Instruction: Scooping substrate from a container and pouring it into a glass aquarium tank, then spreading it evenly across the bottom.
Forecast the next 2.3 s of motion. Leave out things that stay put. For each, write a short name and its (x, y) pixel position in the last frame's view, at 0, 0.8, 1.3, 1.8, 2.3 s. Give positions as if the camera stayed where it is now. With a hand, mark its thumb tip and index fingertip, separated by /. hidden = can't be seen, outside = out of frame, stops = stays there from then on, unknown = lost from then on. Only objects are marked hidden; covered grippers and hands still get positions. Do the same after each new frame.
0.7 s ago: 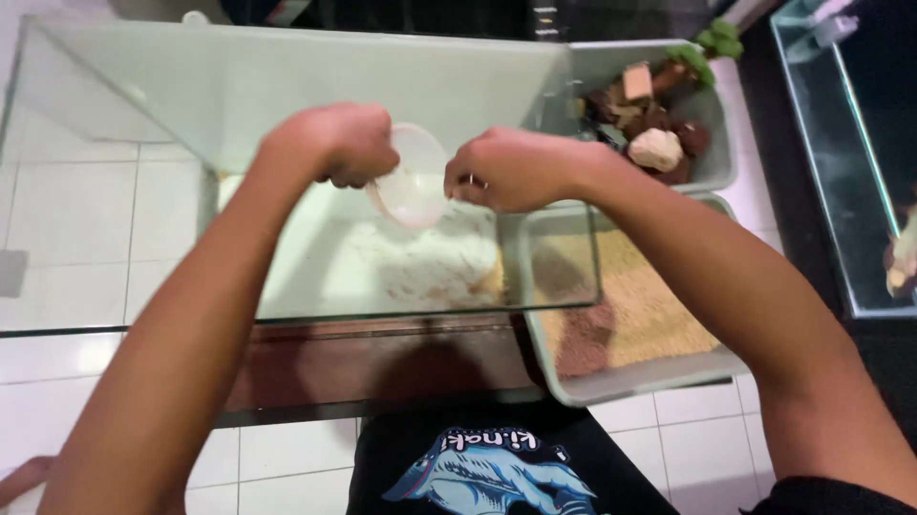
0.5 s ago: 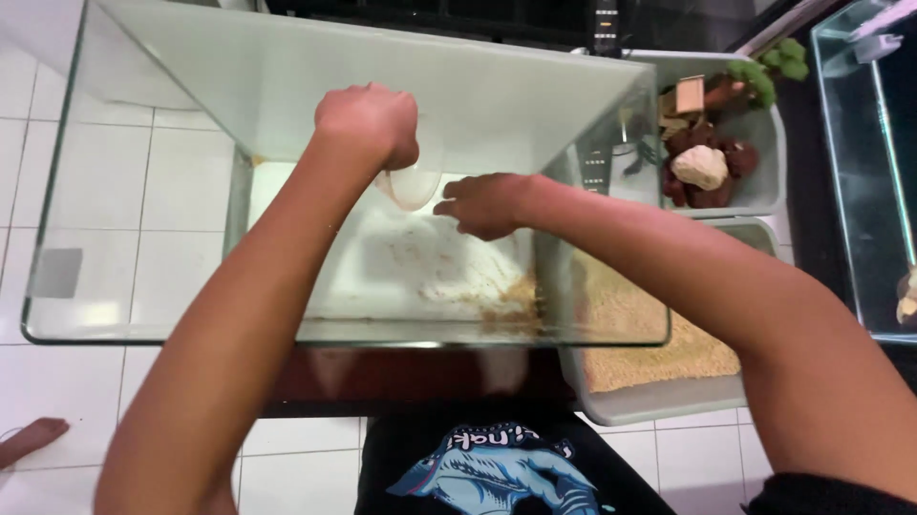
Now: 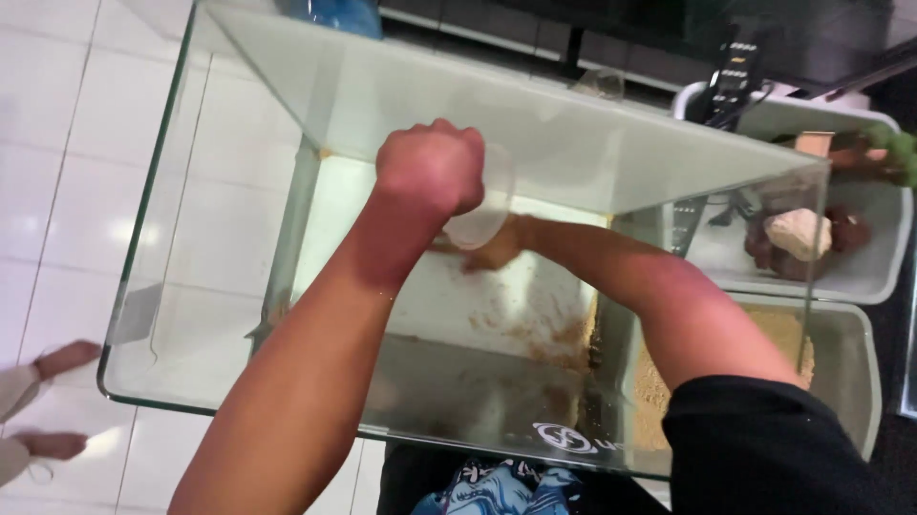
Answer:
clear plastic cup: (477, 195) (497, 186) (508, 197) (517, 207) (529, 207)
left hand: (455, 171)/(455, 181) (466, 162)/(459, 176) (484, 171)/(481, 179) (498, 178)/(494, 193) (518, 180)/(504, 195)
right hand: (464, 280)/(448, 257) (518, 286)/(516, 282) (528, 265)/(525, 263) (559, 275)/(563, 277) (568, 291)/(566, 283)

